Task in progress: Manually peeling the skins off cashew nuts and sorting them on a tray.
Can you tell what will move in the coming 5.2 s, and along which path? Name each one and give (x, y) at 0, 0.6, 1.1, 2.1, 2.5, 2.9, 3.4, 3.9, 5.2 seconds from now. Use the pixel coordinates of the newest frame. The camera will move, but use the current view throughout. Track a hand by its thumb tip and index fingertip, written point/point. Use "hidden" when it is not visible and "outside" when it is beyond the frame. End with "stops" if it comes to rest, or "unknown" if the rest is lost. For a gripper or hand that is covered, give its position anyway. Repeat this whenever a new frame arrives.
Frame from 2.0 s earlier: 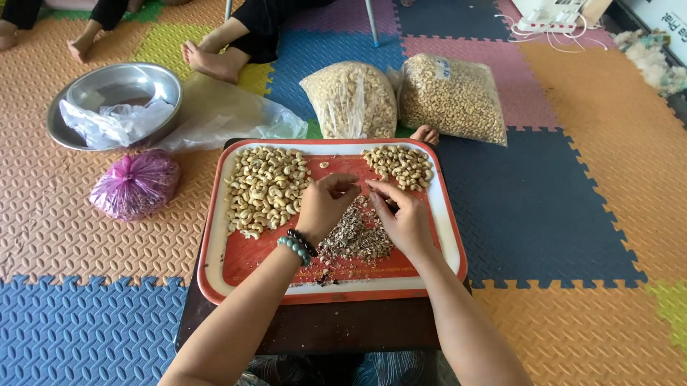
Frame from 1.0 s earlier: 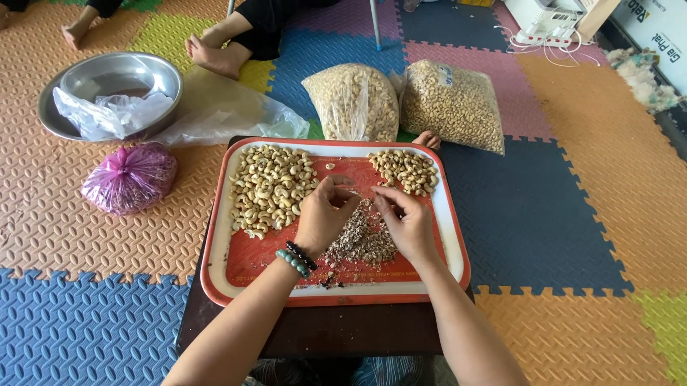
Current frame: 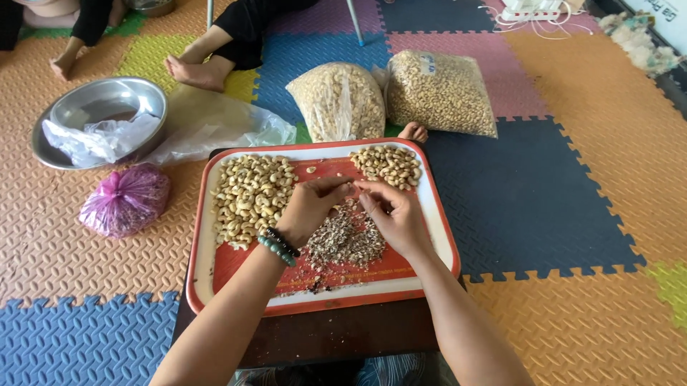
cashew nut: (351, 187) (319, 205) (316, 207) (322, 213) (321, 211) (323, 213) (318, 209) stops
left hand: (346, 190)/(347, 179) (317, 212)/(316, 202) (319, 214)/(319, 200) (319, 219)/(321, 207) (319, 219)/(321, 205) (321, 221)/(323, 205) (319, 215)/(321, 202) stops
right hand: (356, 195)/(354, 183) (328, 214)/(323, 205) (329, 219)/(321, 207) (331, 216)/(322, 209) (330, 214)/(322, 204) stops

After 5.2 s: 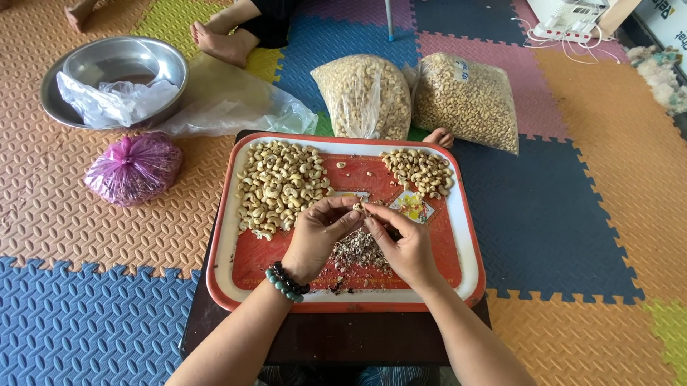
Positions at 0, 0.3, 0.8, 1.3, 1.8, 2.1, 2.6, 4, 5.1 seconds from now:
left hand: (357, 214)/(356, 202) (357, 214)/(355, 204) (358, 212)/(354, 203) (359, 215)/(356, 205) (359, 213)/(352, 198) (356, 218)/(344, 192) (354, 221)/(345, 192) (358, 213)/(358, 199) (356, 218)/(358, 208)

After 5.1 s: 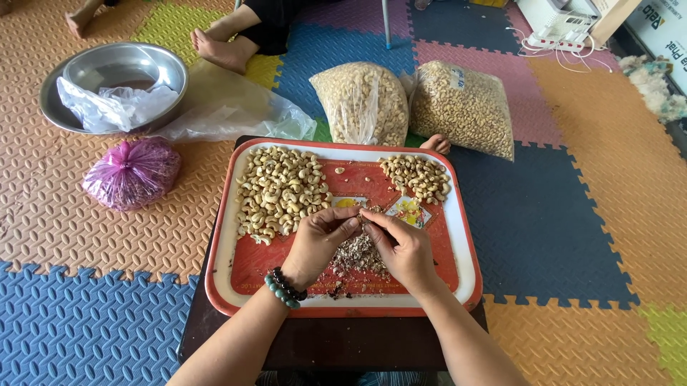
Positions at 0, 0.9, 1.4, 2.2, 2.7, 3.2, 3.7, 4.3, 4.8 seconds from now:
left hand: (357, 222)/(359, 212) (364, 227)/(356, 205) (356, 220)/(355, 207) (356, 219)/(358, 207) (359, 221)/(361, 210) (358, 222)/(359, 211) (356, 222)/(357, 213) (358, 224)/(356, 213) (325, 203)/(326, 186)
right hand: (369, 226)/(365, 212) (371, 225)/(364, 216) (369, 224)/(363, 208) (370, 221)/(362, 210) (372, 218)/(365, 212) (367, 225)/(362, 213) (365, 227)/(362, 213) (371, 222)/(363, 213) (447, 191)/(453, 173)

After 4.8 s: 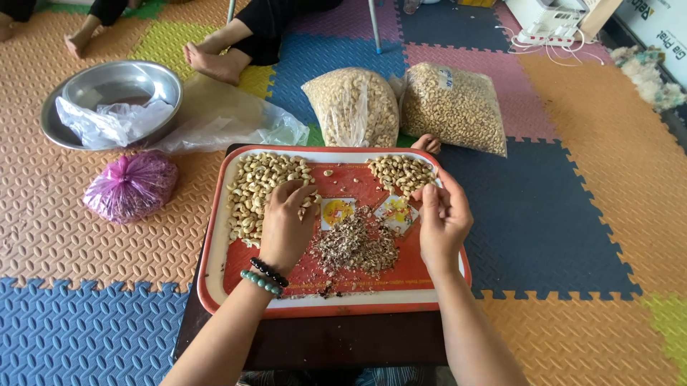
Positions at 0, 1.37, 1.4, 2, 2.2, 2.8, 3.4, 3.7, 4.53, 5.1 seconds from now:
left hand: (314, 204)/(314, 187) (357, 209)/(354, 193) (356, 210)/(354, 194) (358, 212)/(352, 198) stops
right hand: (431, 187)/(437, 169) (377, 206)/(373, 191) (372, 209)/(369, 195) (366, 215)/(360, 204) stops

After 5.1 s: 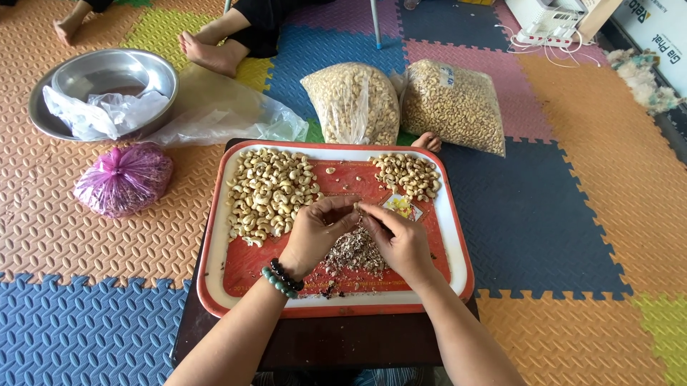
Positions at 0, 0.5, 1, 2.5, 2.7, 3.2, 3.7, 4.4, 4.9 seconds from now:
left hand: (356, 216)/(353, 201) (300, 189)/(297, 165) (365, 177)/(371, 178) (360, 210)/(359, 205) (359, 210)/(358, 204) (363, 212)/(363, 205) (362, 213)/(361, 209) (352, 208)/(358, 201) (358, 213)/(359, 207)
right hand: (368, 217)/(362, 206) (407, 193)/(401, 182) (422, 186)/(416, 175) (365, 212)/(360, 197) (367, 213)/(362, 200) (370, 209)/(363, 197) (369, 211)/(363, 202) (363, 215)/(359, 199) (372, 208)/(366, 195)

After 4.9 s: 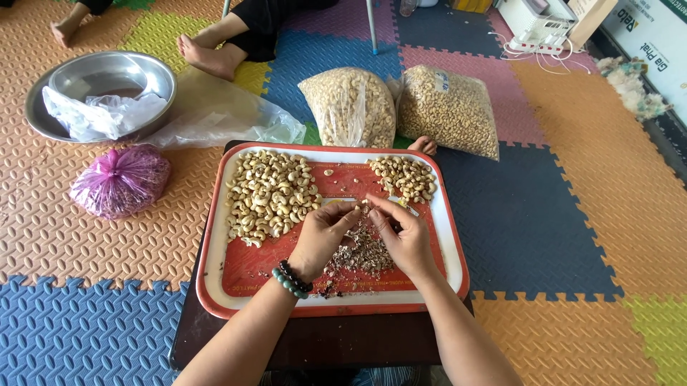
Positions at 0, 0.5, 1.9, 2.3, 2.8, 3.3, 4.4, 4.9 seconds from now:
left hand: (358, 213)/(359, 208) (322, 187)/(319, 176) (368, 181)/(366, 180) (359, 204)/(358, 198) (356, 206)/(356, 204) (357, 208)/(354, 206) (367, 209)/(376, 209) (379, 188)/(380, 187)
right hand: (372, 208)/(366, 196) (406, 194)/(404, 177) (397, 193)/(393, 177) (369, 209)/(364, 197) (364, 212)/(359, 201) (363, 215)/(358, 203) (430, 182)/(430, 169) (431, 183)/(430, 171)

